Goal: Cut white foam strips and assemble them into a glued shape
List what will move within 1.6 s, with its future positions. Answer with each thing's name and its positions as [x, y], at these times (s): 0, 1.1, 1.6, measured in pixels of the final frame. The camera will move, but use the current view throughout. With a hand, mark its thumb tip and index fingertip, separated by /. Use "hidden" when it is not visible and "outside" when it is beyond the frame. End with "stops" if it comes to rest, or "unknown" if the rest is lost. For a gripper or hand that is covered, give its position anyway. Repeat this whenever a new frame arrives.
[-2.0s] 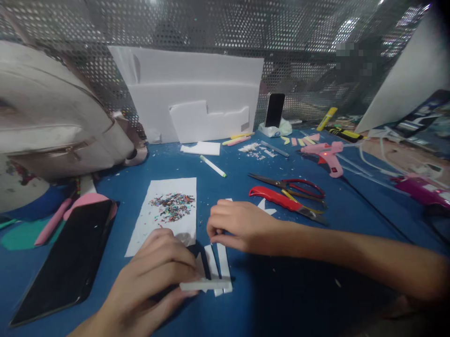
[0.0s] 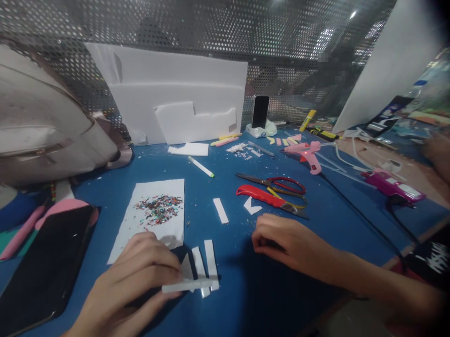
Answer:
right hand: [259, 248]/[260, 251] [318, 270]/[317, 274] [318, 269]/[313, 279]

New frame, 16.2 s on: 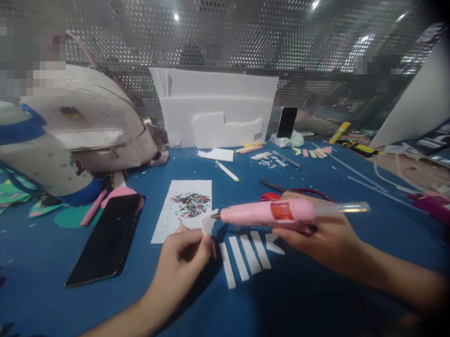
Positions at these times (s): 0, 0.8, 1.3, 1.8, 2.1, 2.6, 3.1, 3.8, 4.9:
pink hot glue gun: [274, 213] [265, 190] [250, 201] [248, 200] [248, 200] [248, 197] [276, 185] [262, 229] [260, 230]
white foam triangle: [208, 227] [224, 242] [232, 254] [233, 254] [232, 254] [229, 249] [211, 227] [200, 225] [201, 226]
left hand: [211, 234]/[211, 264] [217, 255]/[211, 276] [221, 258]/[216, 258] [224, 261]/[221, 252] [222, 256]/[222, 250] [229, 254]/[221, 266] [209, 228]/[201, 250] [198, 224]/[191, 244] [199, 228]/[192, 247]
right hand: [272, 226]/[276, 227] [263, 198]/[258, 208] [243, 236]/[247, 226] [243, 237]/[246, 225] [243, 246]/[245, 222] [241, 236]/[244, 217] [265, 205]/[277, 223] [269, 242]/[263, 237] [267, 241]/[263, 239]

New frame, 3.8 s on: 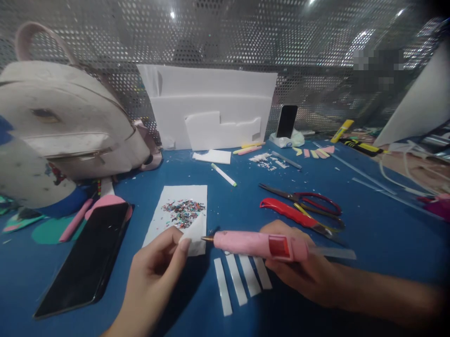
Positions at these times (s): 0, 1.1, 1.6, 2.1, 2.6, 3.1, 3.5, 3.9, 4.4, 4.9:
pink hot glue gun: [262, 245] [259, 247] [258, 247] [266, 246] [260, 248] [258, 249] [263, 246] [258, 247] [316, 194] [338, 172]
left hand: [188, 241]/[180, 264] [189, 246]/[181, 267] [188, 246]/[180, 268] [187, 242]/[179, 265] [188, 245]/[182, 266] [190, 244]/[184, 266] [190, 244]/[183, 266] [192, 244]/[183, 267] [191, 242]/[183, 269] [196, 247]/[190, 269]
right hand: [269, 261]/[262, 256] [267, 261]/[263, 258] [265, 260]/[263, 257] [272, 263]/[264, 253] [268, 262]/[265, 256] [265, 259]/[263, 257] [271, 260]/[266, 257] [265, 260]/[262, 256] [291, 215]/[288, 217] unknown

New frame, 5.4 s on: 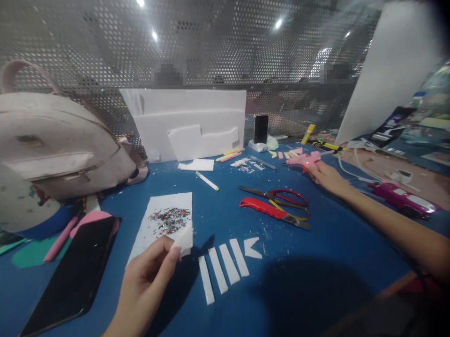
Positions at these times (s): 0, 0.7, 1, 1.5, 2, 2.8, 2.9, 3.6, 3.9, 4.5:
white foam triangle: [184, 240] [194, 252] [195, 256] [193, 243] [189, 240] [182, 236] stops
left hand: [181, 247]/[175, 270] [185, 264]/[183, 282] [186, 268]/[183, 285] [186, 254]/[182, 270] [181, 248]/[178, 269] [178, 238]/[172, 267] [178, 239]/[171, 268] [177, 242]/[172, 270] [177, 242]/[169, 272] [179, 245]/[168, 274]
right hand: [307, 165]/[312, 175] [312, 175]/[312, 174] [283, 171]/[281, 174] [276, 174]/[276, 172] [220, 220]/[207, 223] [196, 229]/[193, 231] [197, 230]/[193, 233] [196, 234]/[197, 239] [199, 233]/[200, 239] [201, 232]/[197, 238]

